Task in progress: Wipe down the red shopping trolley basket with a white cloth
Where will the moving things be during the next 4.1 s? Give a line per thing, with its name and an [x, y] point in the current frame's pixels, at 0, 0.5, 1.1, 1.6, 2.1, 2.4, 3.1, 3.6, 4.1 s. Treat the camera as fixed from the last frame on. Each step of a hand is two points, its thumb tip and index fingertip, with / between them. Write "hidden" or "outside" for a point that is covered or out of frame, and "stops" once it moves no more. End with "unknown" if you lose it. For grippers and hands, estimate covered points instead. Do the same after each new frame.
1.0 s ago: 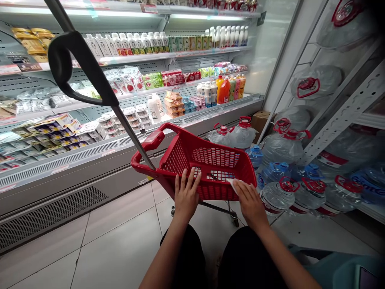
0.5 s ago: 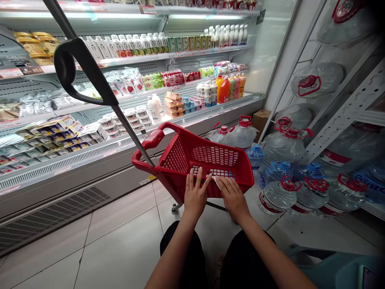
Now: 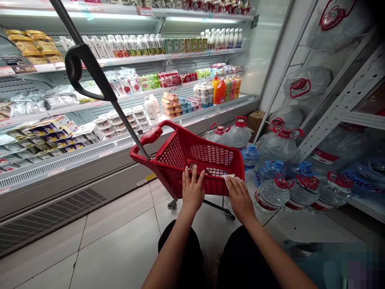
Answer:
red shopping trolley: [196, 163] [193, 163] [184, 161] [182, 159] [183, 160] [183, 161] [188, 160] [191, 160] [194, 161]
white cloth: [230, 178] [237, 183] [208, 187] [206, 188] [215, 183] [208, 190] [210, 191] [202, 197] [198, 198]
left hand: [198, 188]/[204, 170] [197, 188]/[202, 170] [194, 187]/[191, 174] [197, 186]/[186, 171] [194, 191]/[186, 174] [186, 194]/[180, 175] [194, 192]/[185, 177] stops
right hand: [233, 192]/[228, 178] [242, 192]/[234, 179] [222, 198]/[208, 189] [214, 197]/[201, 187] [222, 193]/[212, 183] [221, 198]/[207, 190] [221, 201]/[208, 193] [214, 206]/[201, 199] [209, 206]/[195, 201]

